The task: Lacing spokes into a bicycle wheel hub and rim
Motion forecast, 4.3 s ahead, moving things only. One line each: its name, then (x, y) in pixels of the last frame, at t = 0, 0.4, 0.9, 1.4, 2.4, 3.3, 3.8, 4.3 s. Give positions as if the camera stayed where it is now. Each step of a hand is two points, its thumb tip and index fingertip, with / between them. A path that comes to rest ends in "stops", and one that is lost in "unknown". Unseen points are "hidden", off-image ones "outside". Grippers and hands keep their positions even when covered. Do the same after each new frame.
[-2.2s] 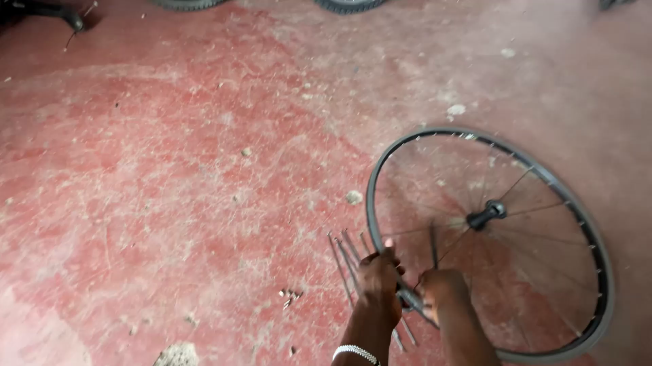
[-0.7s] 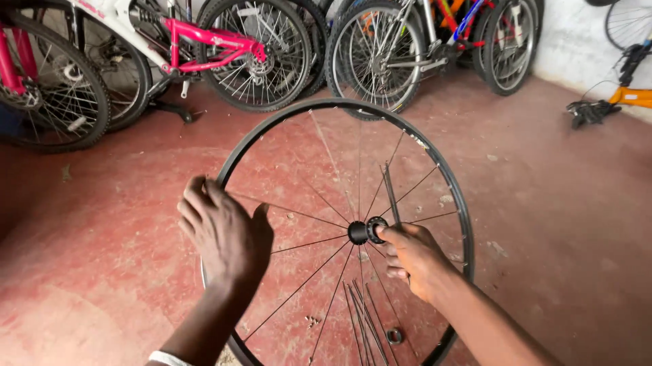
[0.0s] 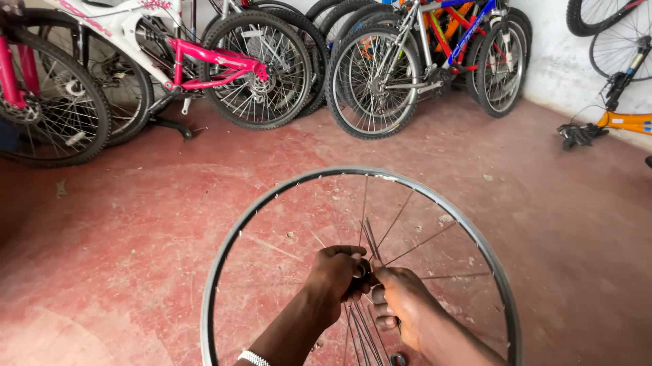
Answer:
bicycle wheel with black hub: (361, 285) (379, 277) (361, 276) (357, 270) (347, 272) (360, 272) (356, 273) (350, 276)
bundle of spokes: (375, 254) (348, 251) (350, 259) (341, 250) (340, 251) (343, 259) stops
single metal spoke: hidden hidden hidden hidden hidden (427, 204) (474, 203) (491, 210)
left hand: (353, 257)/(366, 253) (353, 230)/(374, 242) (343, 228)/(361, 234) (332, 230)/(348, 234) (335, 223)/(349, 229) (341, 240)/(347, 235) stops
right hand: (376, 269)/(369, 288) (357, 269)/(345, 282) (366, 262)/(356, 287) (355, 263)/(349, 274) (373, 254)/(376, 269) (417, 199)/(421, 208) (477, 206)/(468, 204) (484, 203)/(479, 218)

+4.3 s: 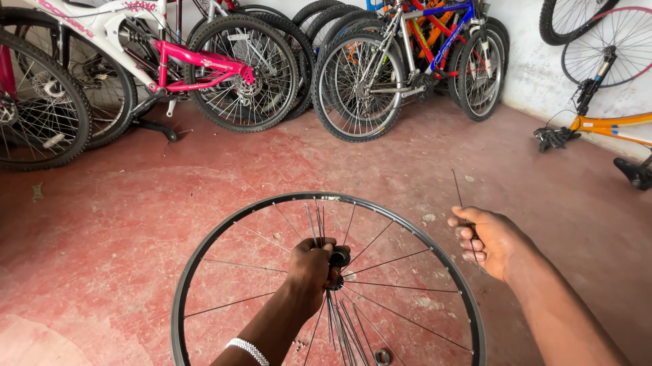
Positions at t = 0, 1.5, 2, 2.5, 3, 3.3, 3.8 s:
bicycle wheel with black hub: (334, 282) (346, 267) (335, 280) (343, 269) (339, 268) (348, 274) (349, 269)
bundle of spokes: (325, 266) (342, 274) (342, 277) (338, 273) (334, 268) (341, 274) (343, 274)
single metal spoke: (466, 216) hidden hidden hidden hidden hidden (405, 221)
right hand: (459, 209)/(454, 222) (356, 265)/(370, 268) (349, 267)/(354, 271) (348, 261)/(369, 263) (349, 264)/(365, 268) (349, 268)/(364, 268) (396, 215)/(390, 242)

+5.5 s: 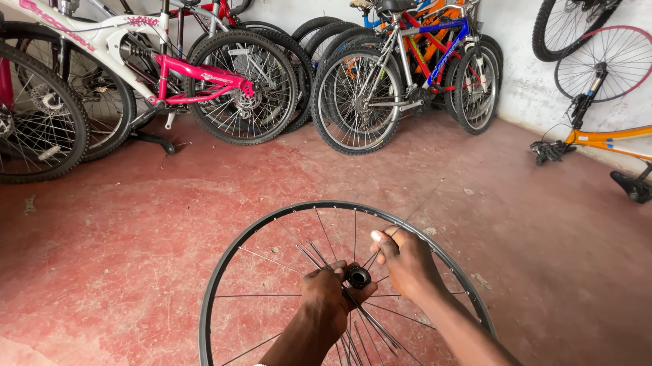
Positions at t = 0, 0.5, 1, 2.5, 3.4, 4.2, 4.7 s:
single metal spoke: (397, 229) (375, 254) hidden hidden hidden hidden hidden
left hand: (337, 271)/(344, 265) (336, 269)/(350, 265) (333, 267)/(343, 263) (339, 277)/(351, 270) (340, 275)/(350, 271) (341, 280)/(352, 275) (341, 280)/(353, 276)
right hand: (379, 241)/(374, 247) (358, 266)/(364, 254) (374, 263)/(377, 268) (372, 262)/(372, 269) (372, 264)/(373, 271) (368, 267)/(368, 271) (369, 268)/(368, 274)

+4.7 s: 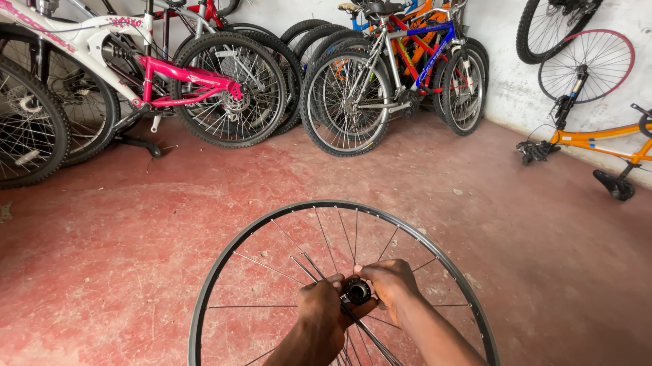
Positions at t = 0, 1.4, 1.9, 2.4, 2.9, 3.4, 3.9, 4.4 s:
bicycle wheel with black hub: (347, 303) (343, 299) (341, 299) (333, 295) (321, 285) (337, 290) (338, 289) (331, 288)
bundle of spokes: (344, 307) (343, 307) (342, 306) (332, 300) (328, 294) stops
left hand: (332, 282)/(344, 279) (328, 283)/(340, 276) (326, 282)/(337, 276) (318, 278)/(333, 273) (311, 271)/(325, 260) stops
right hand: (360, 270)/(359, 276) (356, 271)/(353, 273) (359, 272)/(358, 279) (350, 274)/(363, 284) (337, 294)/(338, 291) (336, 274)/(333, 276) (399, 229)/(399, 234) (401, 234)/(399, 236)

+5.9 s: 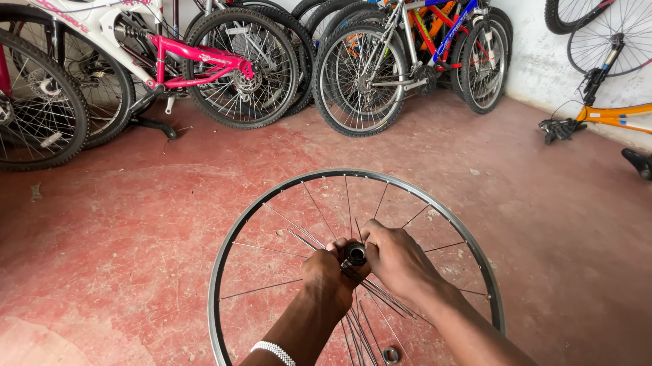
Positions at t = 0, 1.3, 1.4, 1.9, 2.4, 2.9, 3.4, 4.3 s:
bicycle wheel with black hub: (354, 268) (340, 269) (339, 267) (351, 261) (351, 266) (346, 263) stops
single metal spoke: hidden hidden hidden hidden (410, 207) (418, 204) (419, 202) (407, 190)
left hand: (326, 248)/(342, 244) (322, 247)/(343, 239) (323, 245)/(342, 238) (318, 237)/(343, 232) (327, 246)/(344, 235) (321, 242)/(341, 236) stops
right hand: (369, 249)/(364, 246) (354, 266)/(355, 265) (361, 266)/(355, 266) (356, 253)/(358, 257) (407, 211)/(406, 212) (412, 208)/(413, 210) (418, 206)/(417, 207) (405, 199)/(407, 199)

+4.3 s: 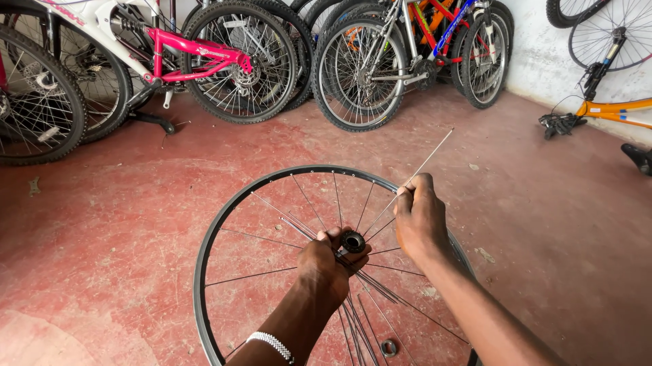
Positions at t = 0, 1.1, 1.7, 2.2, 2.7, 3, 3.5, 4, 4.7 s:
single metal spoke: (406, 184) (369, 212) hidden hidden hidden hidden hidden hidden hidden
single metal spoke: hidden hidden hidden hidden (411, 185) (410, 185) (379, 183) (369, 216) hidden
left hand: (317, 234)/(338, 233) (322, 233)/(345, 231) (323, 235)/(344, 229) (319, 227)/(343, 219) stops
right hand: (404, 193)/(406, 193) (372, 227)/(373, 226) (365, 244)/(362, 248) (362, 231)/(365, 231) (403, 198)/(403, 199) (403, 199)/(401, 198) (375, 204)/(378, 205) (368, 235)/(368, 234) (385, 226)/(387, 236)

